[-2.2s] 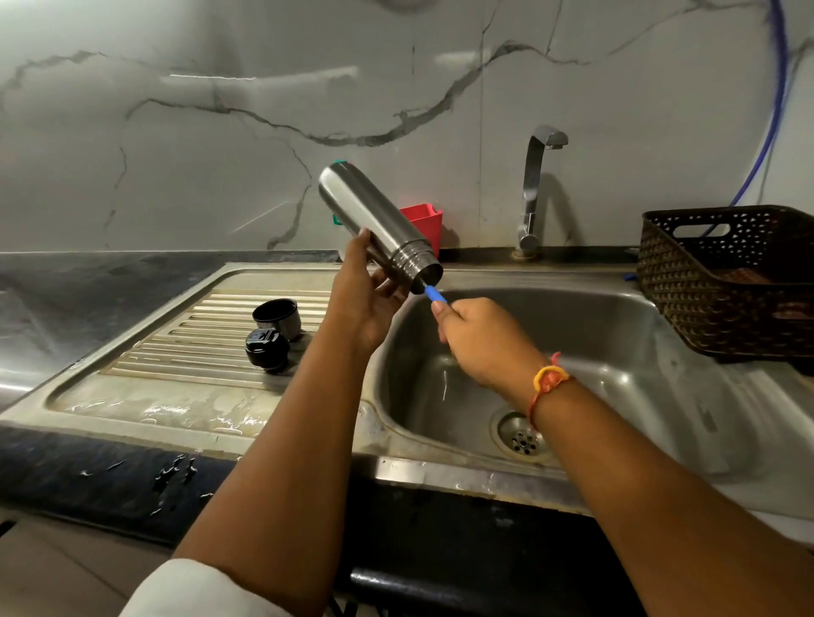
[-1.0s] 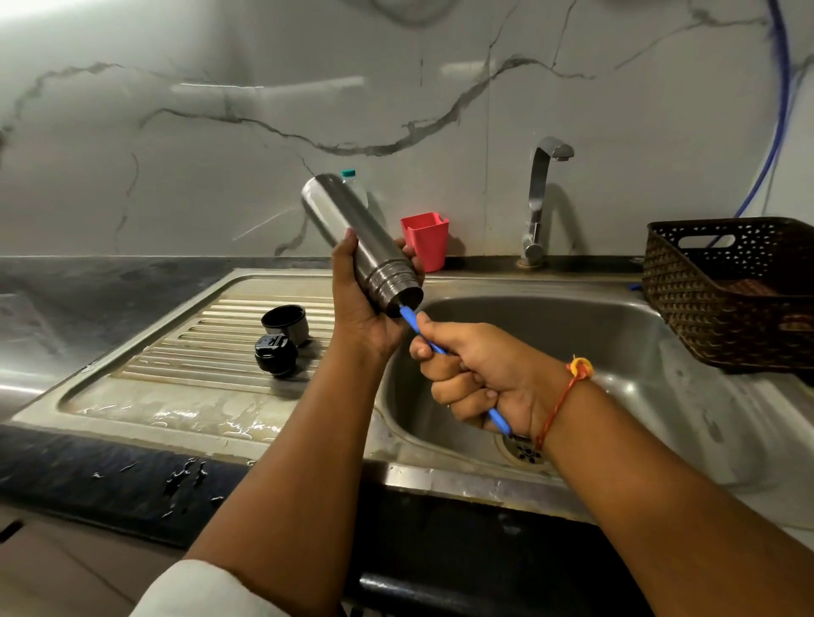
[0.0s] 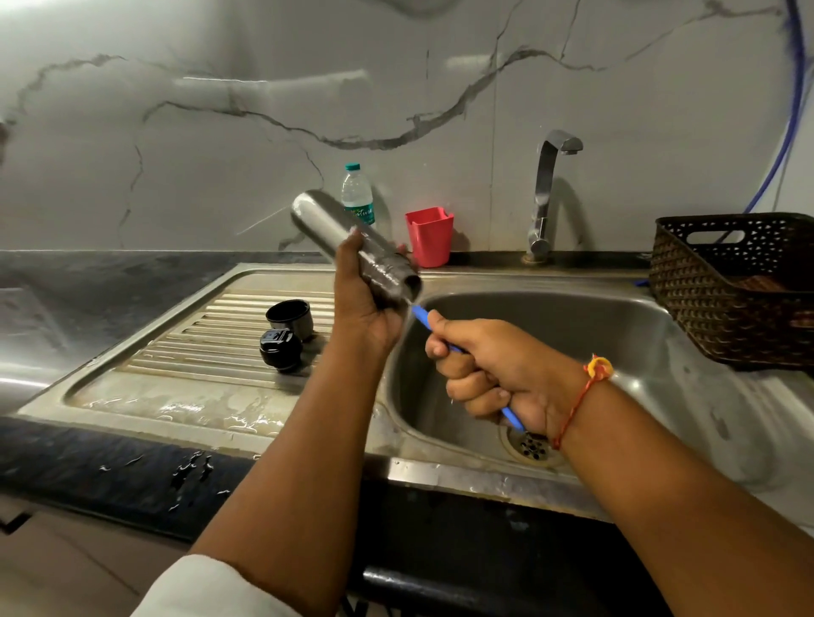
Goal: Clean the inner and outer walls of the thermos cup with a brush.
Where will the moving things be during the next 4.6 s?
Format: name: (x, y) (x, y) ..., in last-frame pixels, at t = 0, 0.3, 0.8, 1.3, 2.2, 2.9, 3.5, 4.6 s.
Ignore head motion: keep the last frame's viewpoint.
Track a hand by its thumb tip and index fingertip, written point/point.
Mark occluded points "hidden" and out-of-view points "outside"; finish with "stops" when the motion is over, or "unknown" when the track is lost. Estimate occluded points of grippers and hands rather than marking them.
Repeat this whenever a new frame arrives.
stainless steel thermos body: (352, 244) (331, 243) (395, 242) (330, 247) (395, 237) (315, 246) (326, 241) (356, 227)
blue and white bottle brush: (412, 305) (407, 310) (445, 296) (407, 311) (448, 290) (407, 310) (425, 287) (413, 294)
left hand: (374, 232)/(397, 247) (354, 226)/(387, 234) (397, 235)/(405, 254) (355, 228)/(382, 244) (394, 230)/(409, 251) (339, 228)/(362, 249) (341, 224)/(370, 241) (380, 222)/(404, 238)
right hand: (432, 315)/(442, 350) (430, 318)/(449, 353) (457, 311)/(479, 349) (429, 318)/(444, 351) (460, 309)/(483, 342) (437, 327)/(439, 346) (461, 303)/(468, 321) (442, 314)/(431, 338)

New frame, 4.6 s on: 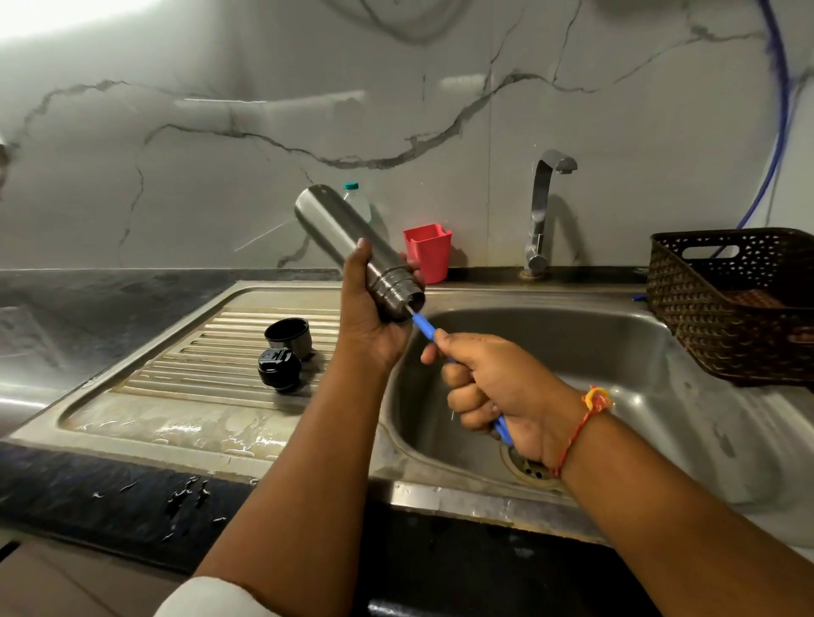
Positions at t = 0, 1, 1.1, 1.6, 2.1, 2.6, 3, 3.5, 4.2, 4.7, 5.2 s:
stainless steel thermos body: (355, 247) (394, 242) (396, 249) (358, 291) (352, 250) (313, 261) (336, 252) (347, 255) (362, 237) (343, 281) (375, 266)
blue and white bottle brush: (412, 313) (443, 299) (445, 301) (413, 330) (407, 313) (400, 325) (405, 318) (417, 314) (422, 302) (411, 333) (429, 321)
left hand: (379, 242)/(402, 256) (391, 260)/(403, 270) (395, 273)/(403, 277) (379, 254)/(397, 288) (364, 245)/(384, 257) (339, 248)/(359, 257) (364, 247)/(378, 261) (371, 250)/(374, 269) (379, 246)/(411, 255) (386, 264)/(390, 286) (408, 259)/(417, 280)
right hand: (442, 333)/(430, 357) (464, 318)/(466, 347) (470, 319)/(474, 343) (436, 342)/(443, 361) (434, 335)/(418, 363) (436, 341)/(424, 374) (431, 337)/(423, 370) (445, 333)/(450, 350) (450, 326)/(430, 348) (436, 347)/(443, 368) (449, 338)/(450, 354)

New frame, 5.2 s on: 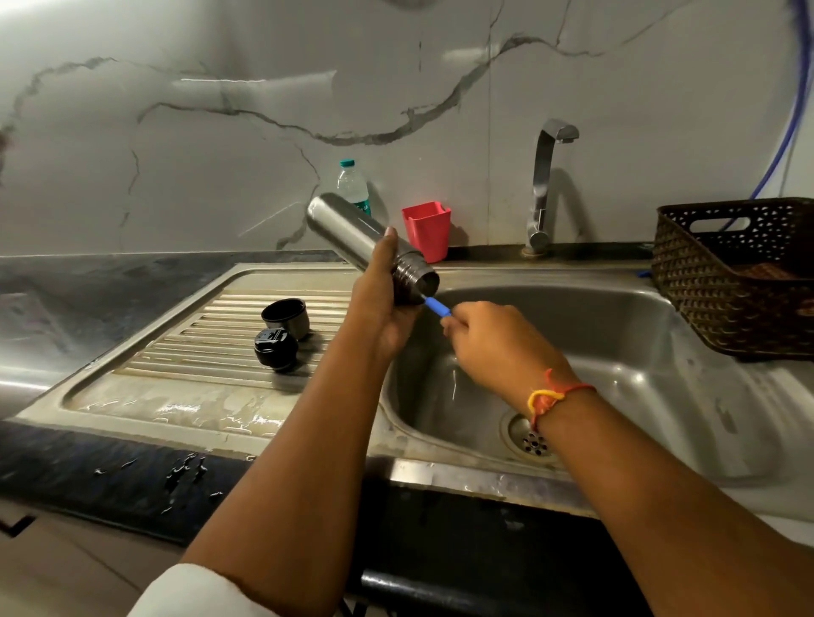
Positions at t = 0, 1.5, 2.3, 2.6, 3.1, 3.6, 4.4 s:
stainless steel thermos body: (369, 243) (359, 251) (334, 217) (341, 219) (243, 244) (220, 256) (235, 249)
blue and white bottle brush: (424, 298) (426, 294) (419, 281) (408, 285) (405, 302) (417, 306) (444, 265)
left hand: (403, 235)/(413, 258) (397, 238)/(398, 262) (362, 220)/(376, 230) (373, 223)/(384, 234) (273, 224)/(291, 241) (254, 232)/(269, 254) (293, 223)/(287, 239)
right hand: (445, 315)/(446, 331) (451, 307)/(457, 324) (456, 295)/(439, 325) (440, 306)/(424, 335) (453, 325)/(452, 352) (470, 327)/(469, 351) (477, 312)/(467, 323)

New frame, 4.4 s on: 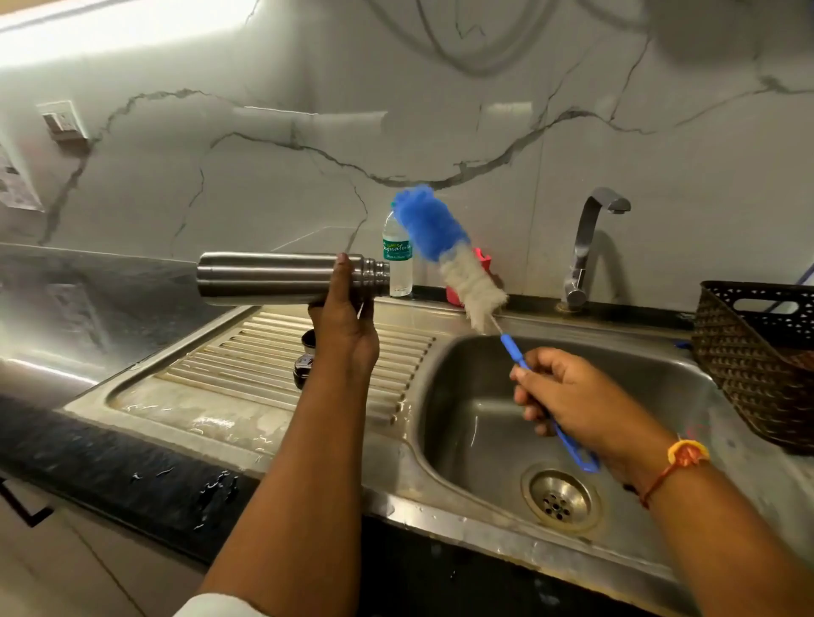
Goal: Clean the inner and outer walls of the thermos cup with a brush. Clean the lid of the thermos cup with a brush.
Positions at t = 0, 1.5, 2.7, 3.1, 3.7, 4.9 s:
stainless steel thermos body: (291, 277) (359, 280) (325, 280) (310, 299) (311, 259) (223, 318)
blue and white bottle brush: (491, 318) (477, 317) (484, 299) (455, 335) (502, 313) (461, 352)
left hand: (350, 260)/(338, 272) (391, 262)/(406, 260) (380, 259)/(380, 261) (367, 256)/(371, 268) (361, 246)/(360, 259) (273, 374)/(221, 346)
right hand: (519, 368)/(509, 377) (498, 361)/(461, 365) (501, 356)/(486, 333) (485, 379)/(470, 352) (519, 365)/(505, 340) (489, 387)/(472, 372)

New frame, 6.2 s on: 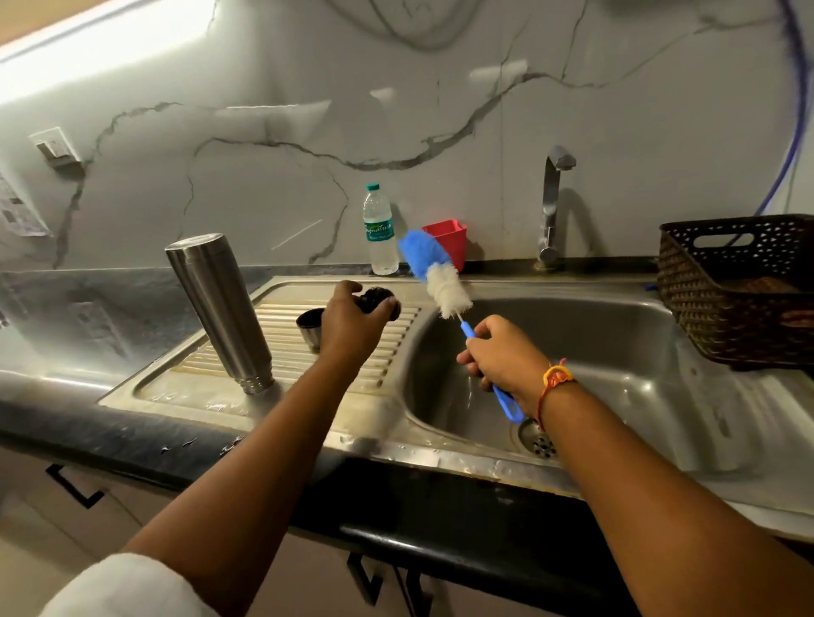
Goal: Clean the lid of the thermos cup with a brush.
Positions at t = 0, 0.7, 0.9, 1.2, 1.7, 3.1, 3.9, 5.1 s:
blue and white bottle brush: (458, 313) (477, 290) (465, 292) (454, 297) (457, 315) (472, 292) (460, 300) (454, 304)
black thermos stopper lid: (378, 304) (413, 266) (385, 262) (390, 260) (372, 254) (379, 261) (401, 254) (386, 268)
left hand: (390, 298)/(363, 288) (406, 262)/(404, 264) (382, 260)/(378, 260) (396, 260)/(387, 257) (372, 252)/(371, 255) (367, 254)/(376, 260) (386, 251)/(391, 258) (376, 256)/(384, 258)
right hand: (477, 345)/(469, 340) (490, 308)/(477, 318) (480, 309)/(472, 313) (471, 313)/(469, 297) (473, 329)/(468, 320) (495, 310)/(475, 315) (477, 318)/(467, 311) (468, 324)/(462, 312)

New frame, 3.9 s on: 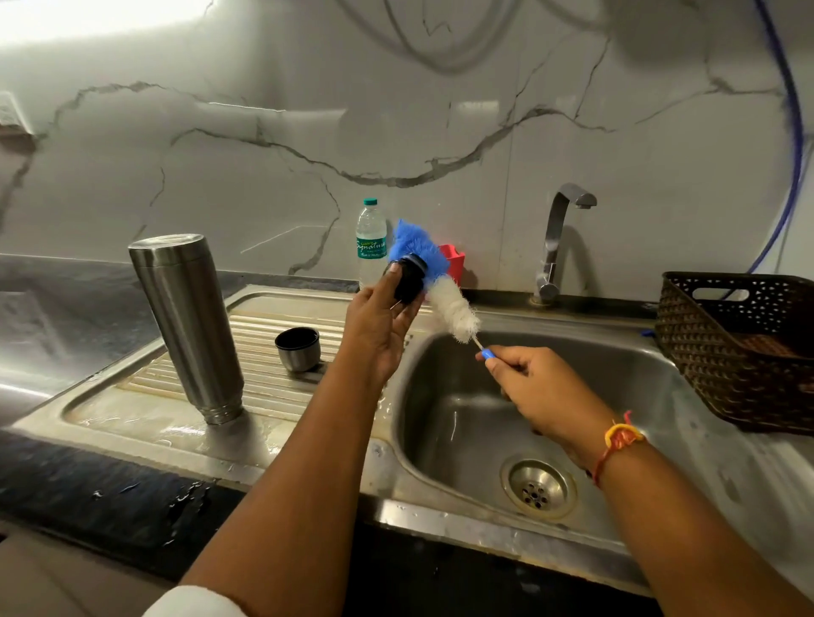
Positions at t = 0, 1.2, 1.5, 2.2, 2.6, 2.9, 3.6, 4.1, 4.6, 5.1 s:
blue and white bottle brush: (472, 336) (464, 340) (467, 348) (491, 331) (483, 332) (482, 331) (476, 337) (479, 350) (485, 343) (474, 357)
black thermos stopper lid: (406, 277) (387, 291) (387, 293) (396, 289) (404, 286) (406, 285) (405, 289) (387, 284) (401, 282) (394, 269)
left hand: (390, 273)/(392, 281) (377, 278)/(385, 279) (384, 280)/(393, 281) (393, 284)/(384, 287) (401, 286)/(391, 297) (404, 293)/(390, 295) (407, 293)/(398, 282) (397, 291)/(387, 279) (397, 289)/(384, 277) (383, 279)/(387, 278)
right hand: (491, 359)/(477, 349) (480, 364)/(471, 349) (485, 366)/(473, 354) (507, 347)/(491, 362) (498, 351)/(484, 364) (497, 351)/(483, 361) (496, 352)/(483, 357) (497, 364)/(483, 371) (506, 358)/(490, 364) (492, 371)/(470, 387)

